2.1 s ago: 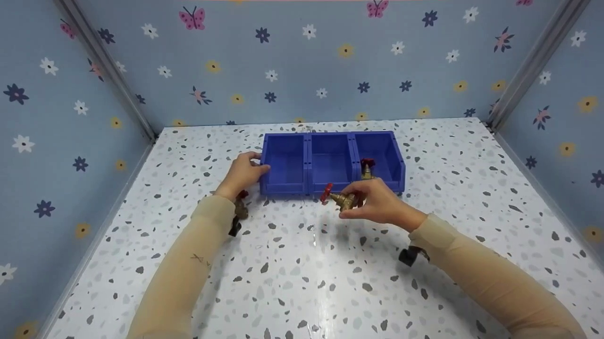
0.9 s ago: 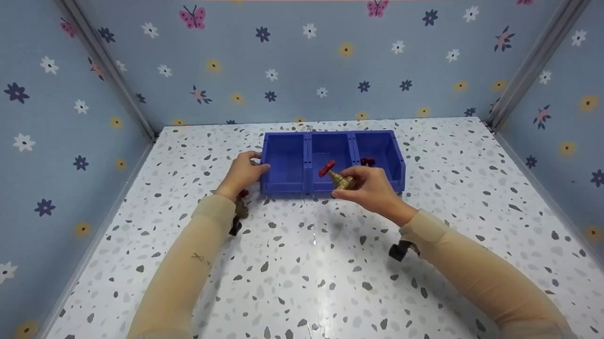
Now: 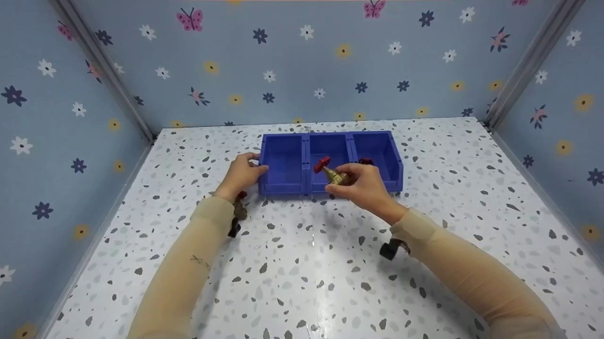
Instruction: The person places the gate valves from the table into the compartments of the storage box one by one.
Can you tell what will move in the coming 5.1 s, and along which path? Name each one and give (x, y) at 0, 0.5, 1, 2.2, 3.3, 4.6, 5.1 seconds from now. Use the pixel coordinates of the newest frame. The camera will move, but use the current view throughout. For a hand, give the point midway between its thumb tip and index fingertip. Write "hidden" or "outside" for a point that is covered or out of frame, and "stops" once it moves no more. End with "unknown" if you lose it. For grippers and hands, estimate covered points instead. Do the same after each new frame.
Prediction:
brass gate valve with red handwheel: (333, 174) (330, 172) (327, 168) (326, 160) (325, 168) (323, 161) (323, 163)
right hand: (322, 177) (319, 175) (317, 172) (315, 162) (313, 167) (314, 159) (312, 162)

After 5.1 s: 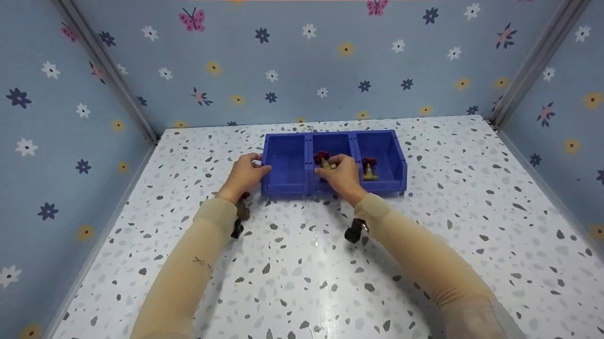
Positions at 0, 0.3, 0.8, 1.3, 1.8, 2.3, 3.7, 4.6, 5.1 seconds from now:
right hand: (315, 161) (315, 162) (315, 164) (316, 166) (315, 170) (319, 170) (329, 155) (341, 146) (351, 144)

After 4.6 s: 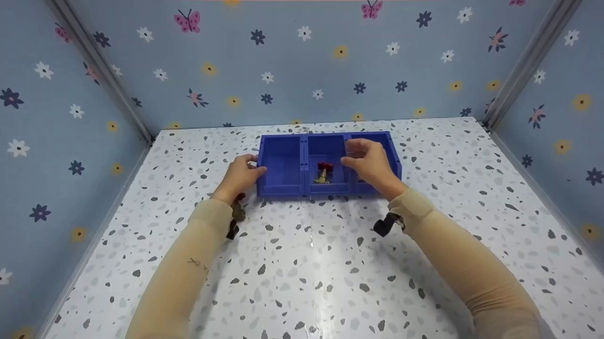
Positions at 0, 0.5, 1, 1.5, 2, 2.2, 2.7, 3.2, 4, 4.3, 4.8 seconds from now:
left hand: (256, 160) (257, 160) (257, 161) (257, 161) (256, 158) (255, 157) (251, 158) (244, 161) (238, 167) (233, 169) (229, 174)
right hand: (336, 147) (346, 145) (355, 143) (364, 142) (374, 140) (377, 140) (381, 143) (384, 146) (383, 153) (383, 156) (382, 158)

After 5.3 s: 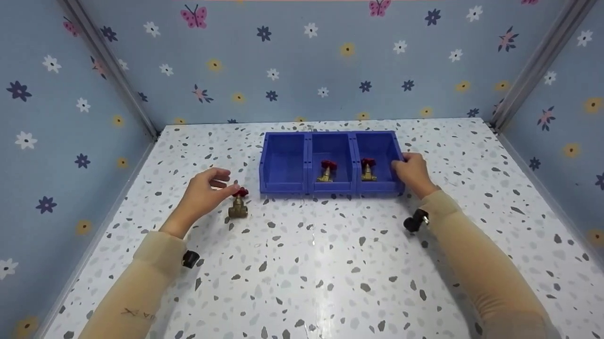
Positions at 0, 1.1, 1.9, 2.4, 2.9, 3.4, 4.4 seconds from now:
brass gate valve with red handwheel: (239, 204) (239, 203) (239, 202) (239, 202) (237, 200) (234, 197) (229, 182)
left hand: (229, 176) (230, 204) (236, 209) (236, 210) (233, 210) (230, 205) (230, 186)

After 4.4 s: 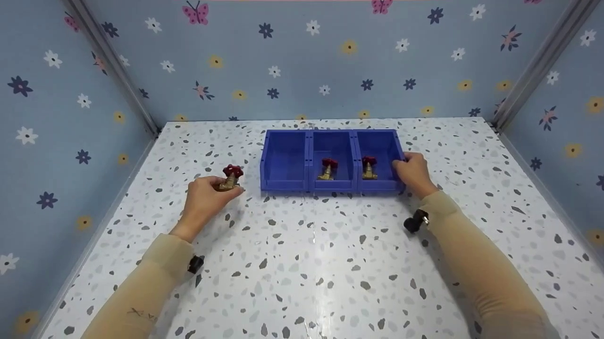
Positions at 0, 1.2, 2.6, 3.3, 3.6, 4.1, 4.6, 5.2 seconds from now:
brass gate valve with red handwheel: (230, 179) (242, 166) (260, 157) (269, 156) (270, 155) (275, 153) (279, 152) (284, 150)
left hand: (231, 183) (243, 168) (262, 159) (269, 158) (270, 158) (276, 155) (279, 154) (283, 151)

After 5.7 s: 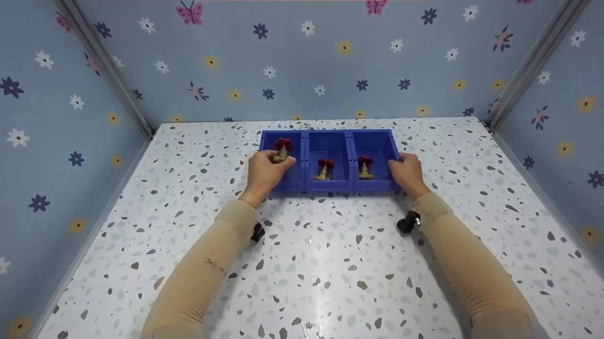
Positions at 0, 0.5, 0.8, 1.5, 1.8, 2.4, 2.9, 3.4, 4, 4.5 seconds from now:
brass gate valve with red handwheel: (282, 152) (284, 155) (285, 156) (287, 157) (287, 158) (288, 160) (291, 162) (289, 162) stops
left hand: (282, 153) (285, 156) (283, 155) (286, 159) (286, 161) (285, 164) (280, 166) stops

